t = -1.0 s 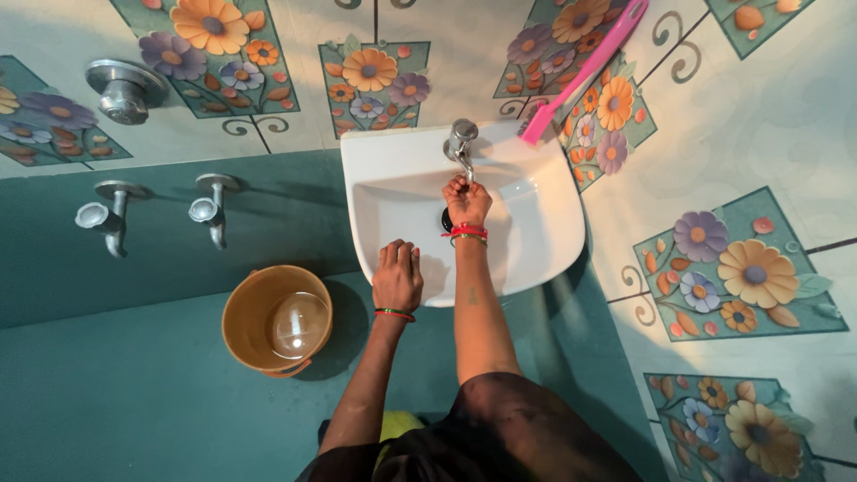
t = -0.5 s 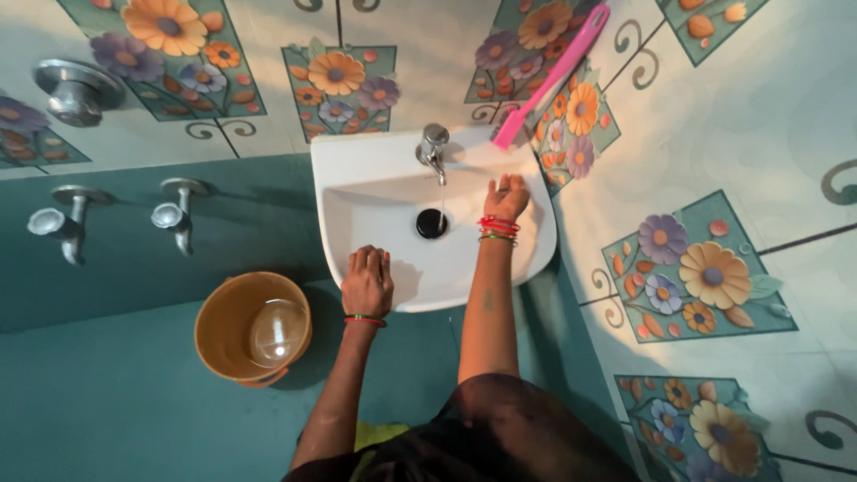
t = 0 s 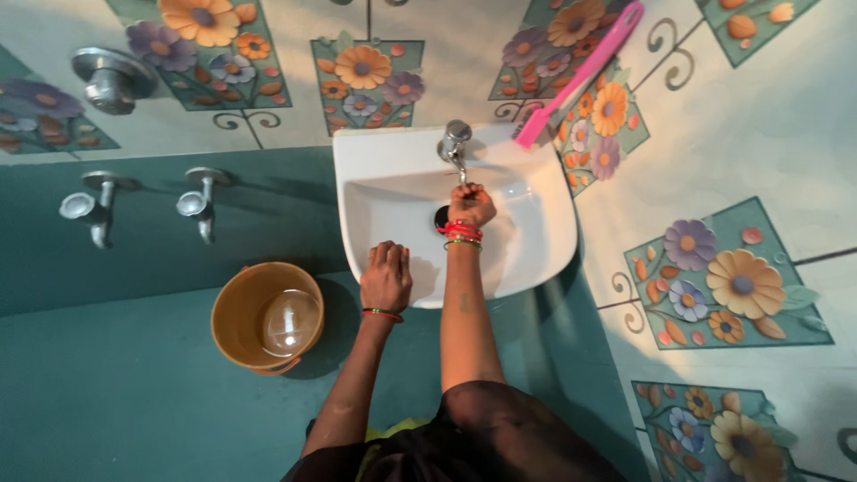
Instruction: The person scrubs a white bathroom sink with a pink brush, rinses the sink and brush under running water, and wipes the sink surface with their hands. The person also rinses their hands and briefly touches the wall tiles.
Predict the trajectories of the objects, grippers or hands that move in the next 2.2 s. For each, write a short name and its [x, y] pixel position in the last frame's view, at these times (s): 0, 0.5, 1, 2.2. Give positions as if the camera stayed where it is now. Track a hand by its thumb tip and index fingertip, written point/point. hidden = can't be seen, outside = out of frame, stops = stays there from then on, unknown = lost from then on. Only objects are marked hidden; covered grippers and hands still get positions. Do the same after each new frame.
right hand: [480, 181]/[479, 182] [475, 176]/[469, 176] [421, 185]/[418, 177] [436, 177]/[428, 175]

